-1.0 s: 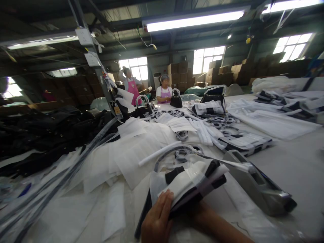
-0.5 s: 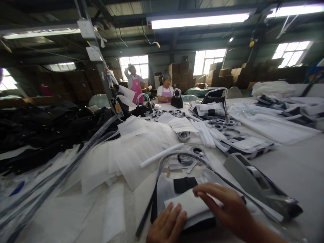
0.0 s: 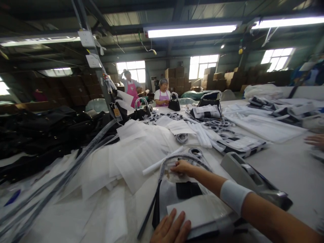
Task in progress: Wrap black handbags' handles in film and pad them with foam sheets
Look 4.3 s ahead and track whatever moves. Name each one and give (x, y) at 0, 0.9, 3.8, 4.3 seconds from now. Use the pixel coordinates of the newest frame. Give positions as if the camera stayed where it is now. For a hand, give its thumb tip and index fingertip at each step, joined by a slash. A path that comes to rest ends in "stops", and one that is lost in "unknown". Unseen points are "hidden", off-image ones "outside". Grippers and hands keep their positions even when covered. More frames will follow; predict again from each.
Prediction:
right hand: (170, 167)/(172, 168) (195, 223)/(182, 219) (212, 242)/(197, 232) (194, 229)/(185, 221)

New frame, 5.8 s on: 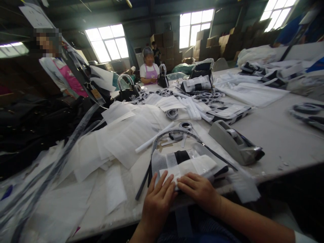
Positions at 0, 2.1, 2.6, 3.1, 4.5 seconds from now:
right hand: (181, 188)/(177, 186) (186, 173)/(186, 169) (226, 133)/(217, 138) (181, 184)/(174, 186) (176, 173)/(179, 177)

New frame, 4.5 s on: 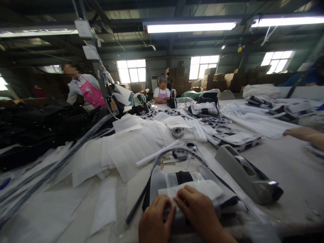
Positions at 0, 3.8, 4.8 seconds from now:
left hand: (169, 206)/(170, 206) (169, 218)/(178, 206) unknown
right hand: (177, 197)/(179, 201) outside unknown

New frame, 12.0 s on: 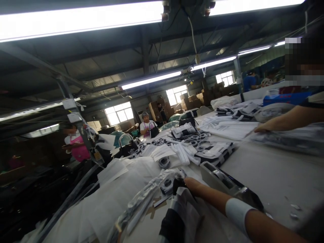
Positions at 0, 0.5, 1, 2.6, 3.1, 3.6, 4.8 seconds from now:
black handbag with foam padding: hidden hidden hidden hidden hidden (175, 233) outside
coiled strap wrapped in film: (176, 173) (176, 173) (176, 173) (176, 173) (179, 172) (195, 185) (147, 219)
brown paper strip: hidden hidden (182, 198) hidden (212, 215) (212, 215) hidden

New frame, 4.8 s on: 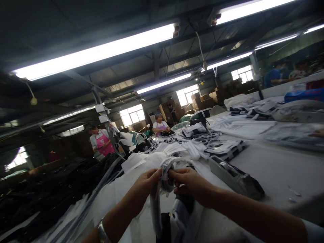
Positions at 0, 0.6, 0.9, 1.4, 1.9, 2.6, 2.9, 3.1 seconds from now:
black handbag with foam padding: (182, 215) (185, 208) (187, 202) (183, 206) (183, 211) (183, 216) stops
brown paper strip: hidden hidden (212, 194) (202, 196) (178, 186) (172, 183) stops
left hand: (163, 168)/(169, 173) (161, 168)/(166, 170) (162, 170)/(167, 171) (164, 167)/(168, 169) (164, 167)/(168, 171) (168, 169)/(170, 170) stops
right hand: (166, 171)/(164, 180) (206, 189)/(208, 188) (206, 187)/(207, 185) (192, 188)/(195, 194) (174, 185)/(179, 187) (168, 174)/(170, 175) (170, 175)/(168, 174) (171, 176)/(171, 175)

